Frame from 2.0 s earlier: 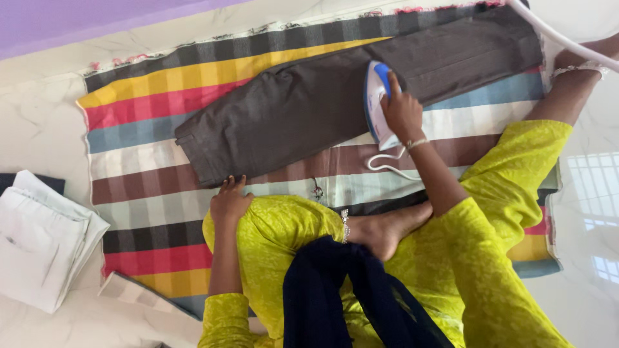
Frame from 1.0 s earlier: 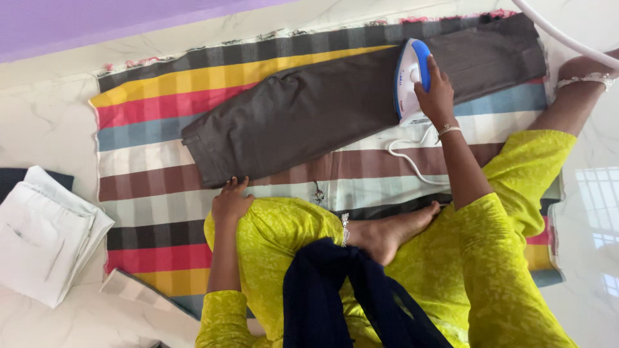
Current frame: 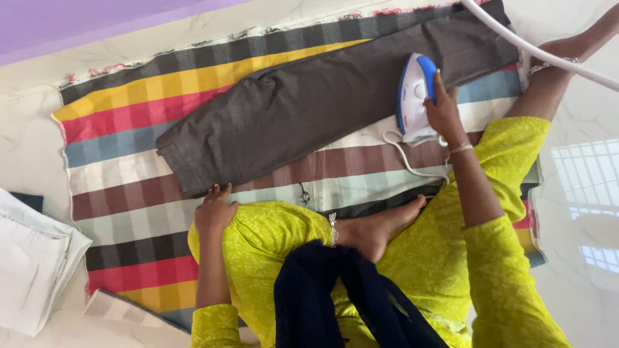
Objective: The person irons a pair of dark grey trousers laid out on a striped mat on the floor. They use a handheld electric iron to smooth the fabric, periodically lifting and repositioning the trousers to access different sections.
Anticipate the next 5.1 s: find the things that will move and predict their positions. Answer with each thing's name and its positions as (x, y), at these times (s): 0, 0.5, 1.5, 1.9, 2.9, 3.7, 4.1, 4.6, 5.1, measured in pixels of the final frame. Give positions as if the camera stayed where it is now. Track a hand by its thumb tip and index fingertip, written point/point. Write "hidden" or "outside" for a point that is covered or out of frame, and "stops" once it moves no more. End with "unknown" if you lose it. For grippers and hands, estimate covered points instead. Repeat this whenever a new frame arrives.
blue and white electric iron: (417, 97) (425, 94) (476, 70) (437, 104) (413, 102) (374, 123) (368, 91) (355, 89) (338, 130)
right hand: (428, 97)/(441, 68) (435, 98)/(454, 70) (482, 59)/(513, 34) (447, 102)/(468, 77) (423, 105)/(429, 75) (383, 124)/(383, 97) (374, 94)/(379, 67) (360, 89)/(364, 61) (345, 130)/(342, 102)

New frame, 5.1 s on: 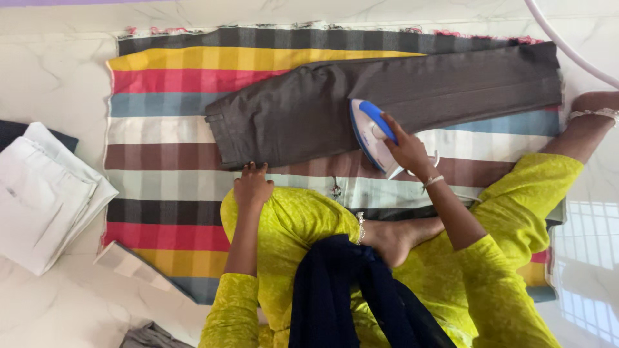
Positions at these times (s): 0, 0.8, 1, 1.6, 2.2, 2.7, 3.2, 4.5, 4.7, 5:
blue and white electric iron: (376, 136) (361, 99) (354, 114) (333, 117) (312, 111) (296, 111) (285, 114) (260, 118) (283, 144) (278, 120)
left hand: (269, 181)/(264, 163) (268, 177)/(263, 157) (268, 175)/(262, 156) stops
right hand: (383, 138)/(385, 111) (364, 100)/(371, 73) (357, 115)/(362, 87) (335, 119)/(338, 92) (314, 112)/(315, 86) (300, 110)/(299, 83) (290, 114)/(286, 87) (262, 118)/(254, 91) (287, 144)/(283, 116) (283, 120)/(284, 93)

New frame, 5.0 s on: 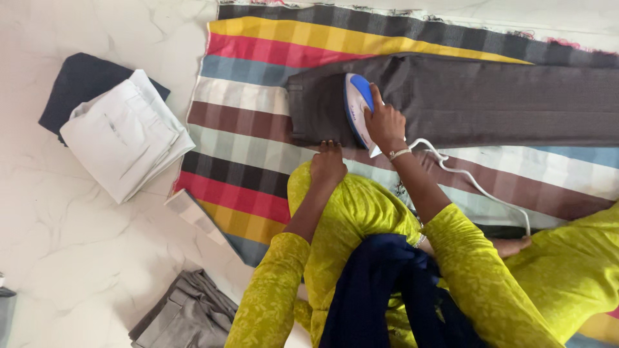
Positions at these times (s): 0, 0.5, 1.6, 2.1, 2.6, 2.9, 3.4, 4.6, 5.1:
blue and white electric iron: (362, 111) (379, 124) (401, 149) (419, 133) (447, 110) (433, 155) (456, 136) (484, 122) (501, 117)
left hand: (338, 161)/(336, 145) (337, 163)/(334, 148) (332, 168)/(330, 150) (331, 167)/(331, 150) (331, 167)/(333, 150) (327, 169)/(327, 152) (323, 169)/(325, 152) stops
right hand: (366, 112)/(375, 85) (380, 123)/(394, 98) (404, 148)/(421, 124) (421, 133)/(440, 111) (448, 106)/(470, 85) (439, 156)/(458, 135) (458, 135)/(473, 111) (490, 121)/(504, 98) (508, 114)/(525, 92)

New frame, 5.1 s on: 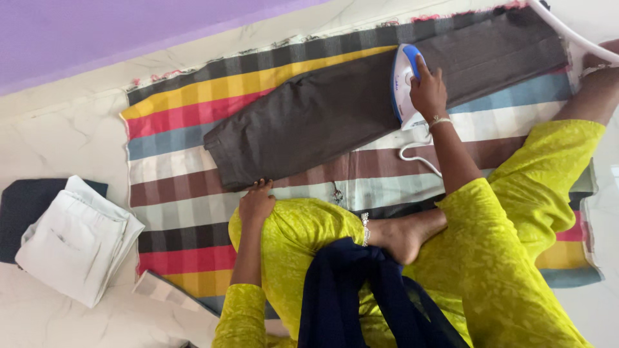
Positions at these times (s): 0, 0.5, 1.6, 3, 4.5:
blue and white electric iron: (407, 85) (423, 96) (433, 102) (488, 86) (533, 80)
right hand: (412, 81)/(416, 57) (431, 90)/(436, 65) (444, 101)/(451, 74) (501, 88)/(519, 59) (538, 78)/(565, 48)

